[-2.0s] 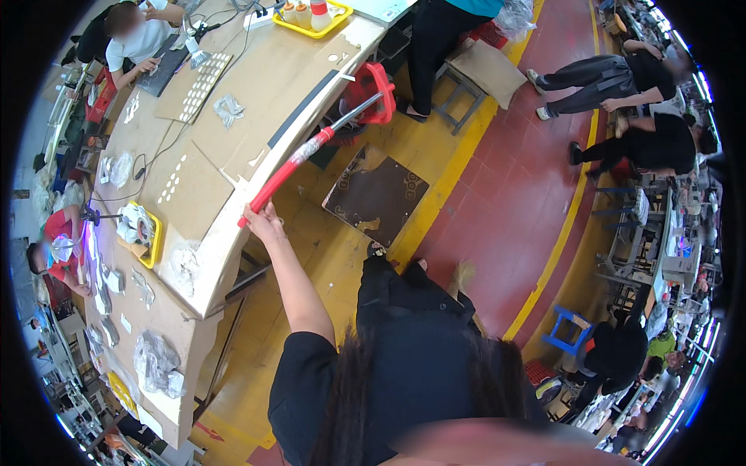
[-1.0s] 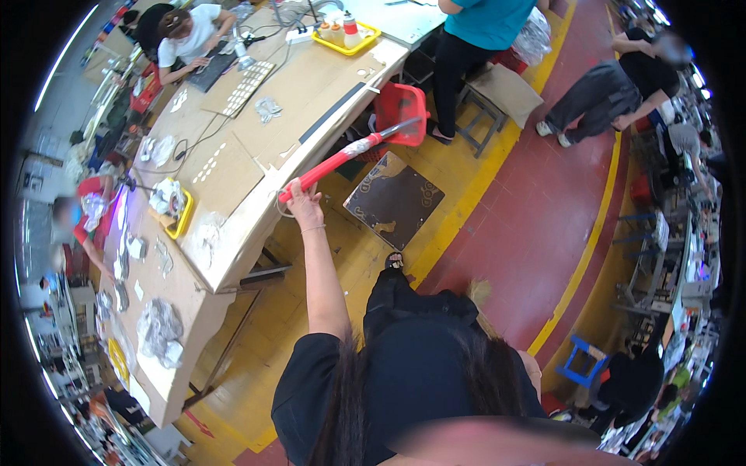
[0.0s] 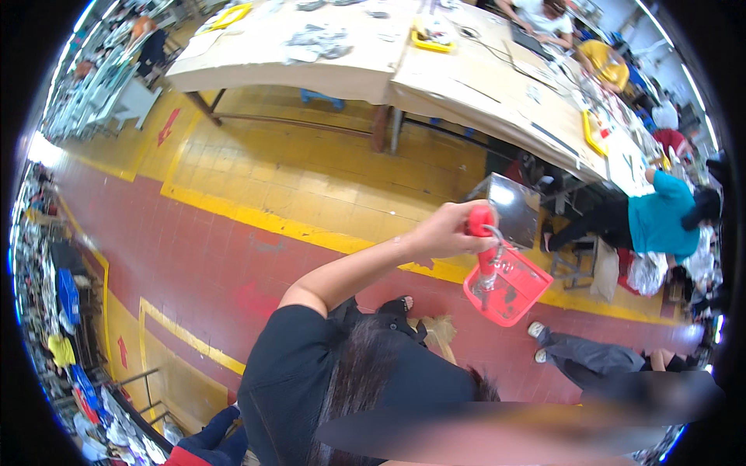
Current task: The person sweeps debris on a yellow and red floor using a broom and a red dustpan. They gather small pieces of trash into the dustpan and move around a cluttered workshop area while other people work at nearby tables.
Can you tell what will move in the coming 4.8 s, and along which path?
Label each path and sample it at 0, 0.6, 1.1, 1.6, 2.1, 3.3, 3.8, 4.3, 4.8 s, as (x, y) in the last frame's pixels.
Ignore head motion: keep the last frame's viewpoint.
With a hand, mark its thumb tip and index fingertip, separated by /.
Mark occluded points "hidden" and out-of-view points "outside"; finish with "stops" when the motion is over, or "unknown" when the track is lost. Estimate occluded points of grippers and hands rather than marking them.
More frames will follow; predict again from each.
red long-handled dustpan: (498, 277) (175, 212) (148, 236) (147, 221) (140, 163) (144, 101) (151, 82) (169, 52) (198, 21)
straw broom: (437, 336) (352, 289) (308, 217) (239, 154) (215, 142) (179, 106) (179, 102) (177, 78) (184, 56)
left hand: (493, 244)/(491, 230) (173, 234)/(169, 226) (133, 253)/(129, 256) (112, 225)/(113, 231) (114, 173)/(112, 178) (124, 102)/(127, 97) (136, 77)/(135, 80) (158, 42)/(157, 43) (190, 10)/(190, 12)
right hand: (475, 374)/(474, 378) (348, 277)/(349, 277) (287, 209)/(285, 207) (225, 155)/(222, 154) (196, 156)/(196, 158) (163, 116)/(164, 119) (163, 113)/(162, 112) (170, 81)/(168, 80) (180, 55)/(178, 55)

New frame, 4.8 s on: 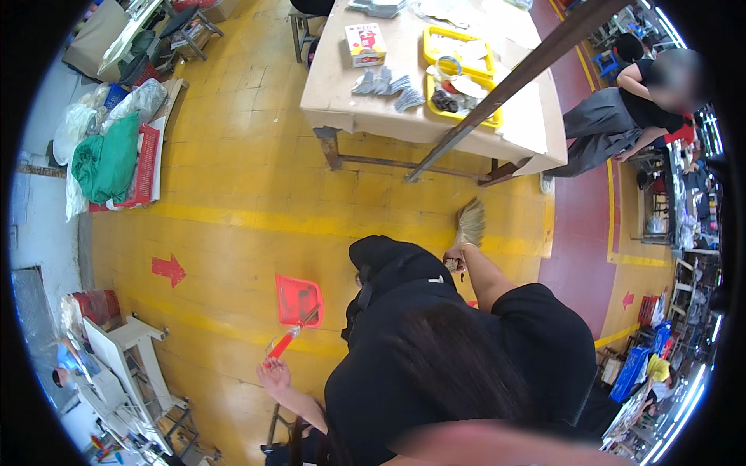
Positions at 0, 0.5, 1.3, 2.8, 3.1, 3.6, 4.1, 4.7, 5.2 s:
red long-handled dustpan: (300, 312) (215, 260) (160, 160) (161, 86) (162, 84) (157, 86) (162, 88) (219, 87) (239, 84)
straw broom: (467, 230) (409, 195) (277, 157) (172, 145) (172, 141) (177, 66) (186, 65) (327, 129) (311, 134)
left hand: (257, 366)/(264, 363) (171, 324)/(178, 323) (119, 170)/(122, 174) (135, 85)/(135, 90) (133, 86)/(131, 91) (131, 88)/(132, 92) (143, 84)/(138, 89) (160, 73)/(156, 80) (169, 69)/(165, 75)
right hand: (445, 267)/(450, 270) (377, 211)/(380, 211) (254, 172)/(256, 169) (147, 162)/(146, 165) (174, 132)/(171, 136) (159, 77)/(158, 80) (147, 104)/(151, 107) (318, 130)/(329, 136) (276, 141)/(287, 148)

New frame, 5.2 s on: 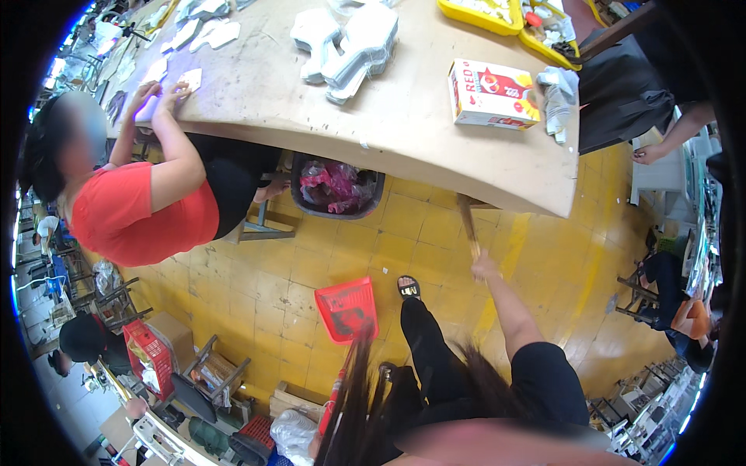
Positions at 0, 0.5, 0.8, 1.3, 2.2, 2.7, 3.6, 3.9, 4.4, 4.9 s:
red long-handled dustpan: (349, 322) (351, 363) (355, 395) (359, 425) (327, 408) (302, 430) (336, 425) (365, 420) (350, 415) (315, 411)
straw broom: (469, 221) (435, 296) (478, 310) (449, 227) (332, 389) (318, 402) (221, 410) (292, 430) (222, 388) (228, 398)
left hand: (318, 431)/(326, 436) (324, 431)/(333, 435) (331, 446)/(339, 451) outside outside (324, 461)/(332, 464) outside (423, 463)/(419, 456) (402, 455)/(399, 447) (371, 449)/(369, 445)
right hand: (475, 268)/(481, 255) (508, 364)/(510, 358) (547, 381)/(545, 360) (457, 276)/(460, 272) (417, 427)/(417, 418) (340, 417)/(345, 417) (221, 409)/(225, 399) (288, 410)/(285, 409) (231, 367)/(230, 364) (221, 377)/(224, 368)

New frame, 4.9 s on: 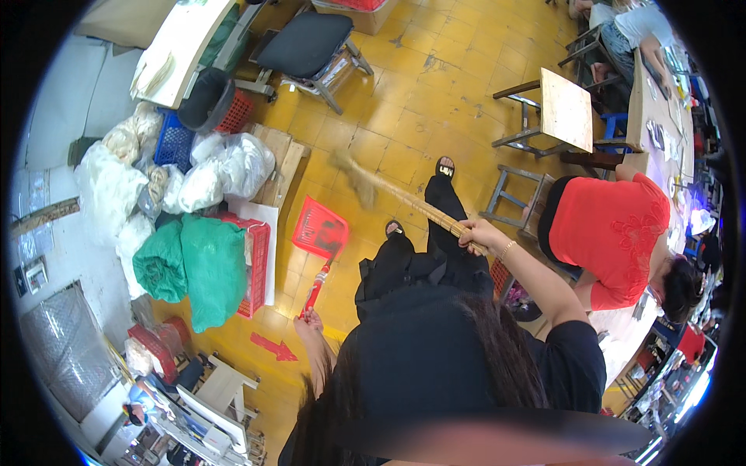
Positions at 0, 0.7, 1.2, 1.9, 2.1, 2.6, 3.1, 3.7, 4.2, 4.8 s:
red long-handled dustpan: (323, 241) (348, 221) (354, 202) (349, 163) (365, 150) (417, 150) (431, 157) (438, 129) (465, 92) (460, 71)
straw broom: (394, 192) (483, 44) (414, 51) (479, 55) (497, 74) (518, 29) (533, 39) (590, 73) (608, 122) (606, 101)
left hand: (294, 315)/(302, 315) (320, 310)/(332, 305) (316, 275)/(328, 270) (311, 237)/(316, 239) (310, 219)/(321, 218) (368, 238)/(382, 240) (395, 250)/(401, 252) (386, 184)/(390, 190) (395, 101)/(396, 110) (411, 86)/(414, 98)
right hand: (462, 242)/(456, 228) (528, 90)/(525, 84) (478, 93)/(472, 89) (557, 118)/(547, 108) (577, 105)/(566, 98) (557, 66)/(551, 59) (589, 71)/(582, 63) (627, 152)/(626, 138) (598, 133)/(602, 135) (599, 111)/(601, 113)

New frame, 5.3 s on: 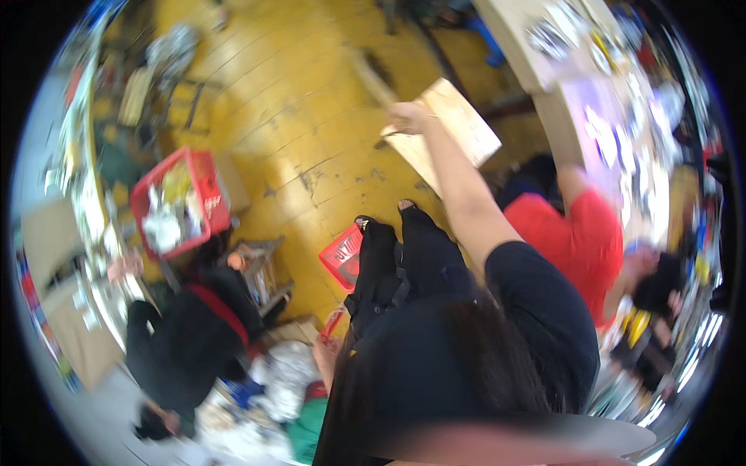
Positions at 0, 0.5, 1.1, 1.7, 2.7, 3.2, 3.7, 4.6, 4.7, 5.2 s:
red long-handled dustpan: (344, 266) (317, 254) (299, 281) (338, 294) (360, 323) (367, 325) (362, 330) (366, 323) stops
straw broom: (378, 87) (318, 153) (292, 172) (266, 193) (303, 258) (297, 277) (304, 271) (312, 266) (312, 273) (304, 302)
left hand: (316, 333)/(324, 337) (307, 312)/(315, 317) (314, 313)/(323, 313) (356, 334)/(361, 327) (382, 350)/(387, 341) (375, 332)/(382, 329) (378, 332)/(381, 326) (377, 321)/(386, 319) (379, 320)/(387, 319) (384, 324)/(387, 320)
right hand: (387, 112)/(393, 114) (375, 205)/(375, 198) (343, 170)/(345, 169) (301, 153)/(305, 152) (314, 225)/(319, 225) (310, 240)/(316, 240) (324, 242)/(328, 242) (335, 239)/(340, 238) (337, 245)/(341, 243) (338, 269)/(344, 264)

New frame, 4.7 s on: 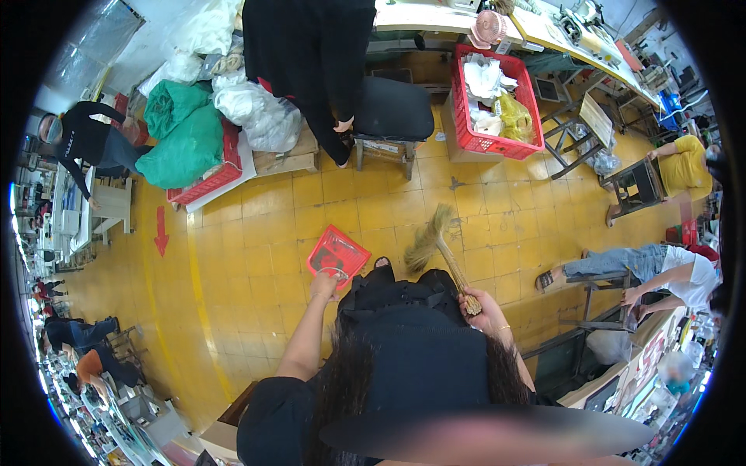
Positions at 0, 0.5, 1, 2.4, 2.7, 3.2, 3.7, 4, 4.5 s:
red long-handled dustpan: (337, 259) (335, 263) (335, 259) (382, 276) (386, 280) (380, 258) (372, 228) (374, 217) (380, 204)
straw broom: (443, 249) (431, 238) (418, 245) (499, 165) (478, 143) (394, 91) (385, 106) (407, 111) (429, 101)
left hand: (339, 275)/(334, 280) (335, 279)/(334, 281) (334, 277)/(333, 278) (341, 329)/(342, 331) (351, 338)/(355, 345) (362, 322)/(362, 334) (354, 299)/(347, 314) (353, 283)/(348, 296) (354, 263)/(348, 273)
right hand: (466, 287)/(466, 291) (465, 295)/(466, 300) (460, 294)/(459, 297) (544, 221)/(542, 220) (535, 196)/(526, 185) (443, 103)/(436, 102) (429, 119)/(428, 119) (465, 132)/(461, 133) (485, 153)/(483, 151)

